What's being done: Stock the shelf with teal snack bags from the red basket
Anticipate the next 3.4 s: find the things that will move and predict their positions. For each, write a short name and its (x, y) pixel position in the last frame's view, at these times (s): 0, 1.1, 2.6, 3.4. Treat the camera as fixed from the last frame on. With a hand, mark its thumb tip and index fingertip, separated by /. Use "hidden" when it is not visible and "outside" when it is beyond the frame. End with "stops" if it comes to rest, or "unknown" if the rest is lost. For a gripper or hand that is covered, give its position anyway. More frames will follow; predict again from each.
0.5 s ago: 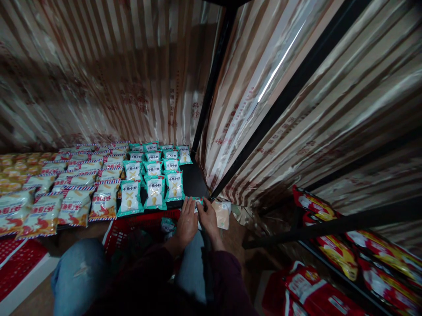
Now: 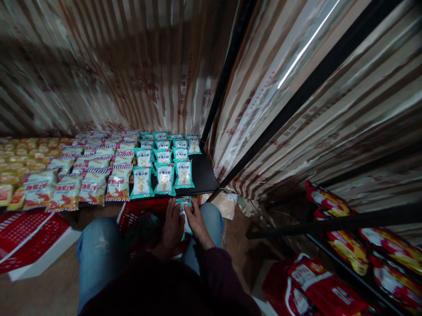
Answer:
teal snack bag: (185, 215) (175, 225) (171, 226) (168, 225)
left hand: (181, 215)/(181, 204) (169, 224)/(167, 209) unknown
right hand: (186, 205)/(186, 199) (181, 209)/(176, 212) (174, 214)/(171, 210) (176, 214)/(175, 209)

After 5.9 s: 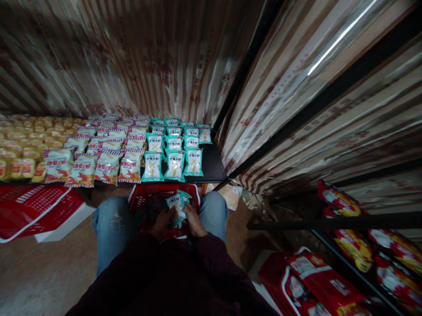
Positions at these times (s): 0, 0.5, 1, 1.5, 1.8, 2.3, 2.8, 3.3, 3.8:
teal snack bag: (179, 208) (180, 208) (183, 208) (190, 202) (199, 196) (208, 185) (213, 177) (217, 170) (217, 162)
right hand: (182, 208)/(181, 203) (181, 206)/(182, 203) (186, 206)/(186, 201) (200, 199)/(194, 194) (209, 196)/(200, 198) (215, 186)/(210, 184) (221, 178)/(216, 176) (225, 170)/(220, 169) (224, 163)/(219, 163)

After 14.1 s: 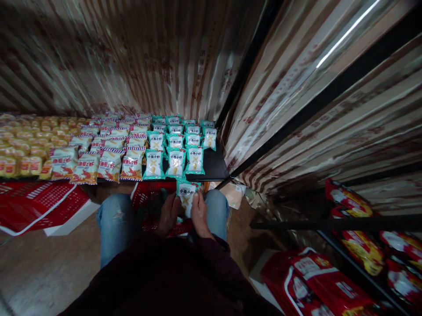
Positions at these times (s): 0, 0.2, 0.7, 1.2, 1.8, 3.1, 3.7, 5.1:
teal snack bag: (187, 197) (188, 197) (183, 201) (176, 199) (177, 204) (181, 201) (188, 201) (212, 180)
left hand: (179, 198)/(181, 194) (178, 198)/(177, 191) (174, 201)/(176, 198) (183, 202)/(178, 198) (181, 204)/(179, 199) (178, 203)/(176, 202) (184, 206)/(181, 199) (211, 187)/(205, 176)
right hand: (196, 194)/(194, 188) (196, 194)/(194, 188) (188, 198)/(187, 193) (187, 201)/(182, 197) (188, 200)/(187, 196) (180, 205)/(182, 201) (190, 203)/(189, 198) (220, 181)/(216, 177)

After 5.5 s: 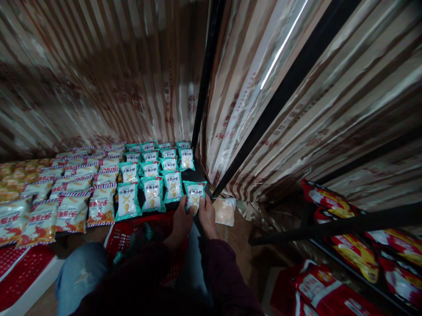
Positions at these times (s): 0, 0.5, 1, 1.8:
teal snack bag: (194, 197) (196, 189) (196, 182) (193, 173)
left hand: (195, 208)/(190, 198) (192, 200)/(189, 190) (193, 191)/(189, 183) (195, 181)/(188, 173)
right hand: (203, 197)/(201, 192) (204, 188)/(202, 184) (201, 181)/(203, 176) (198, 173)/(198, 168)

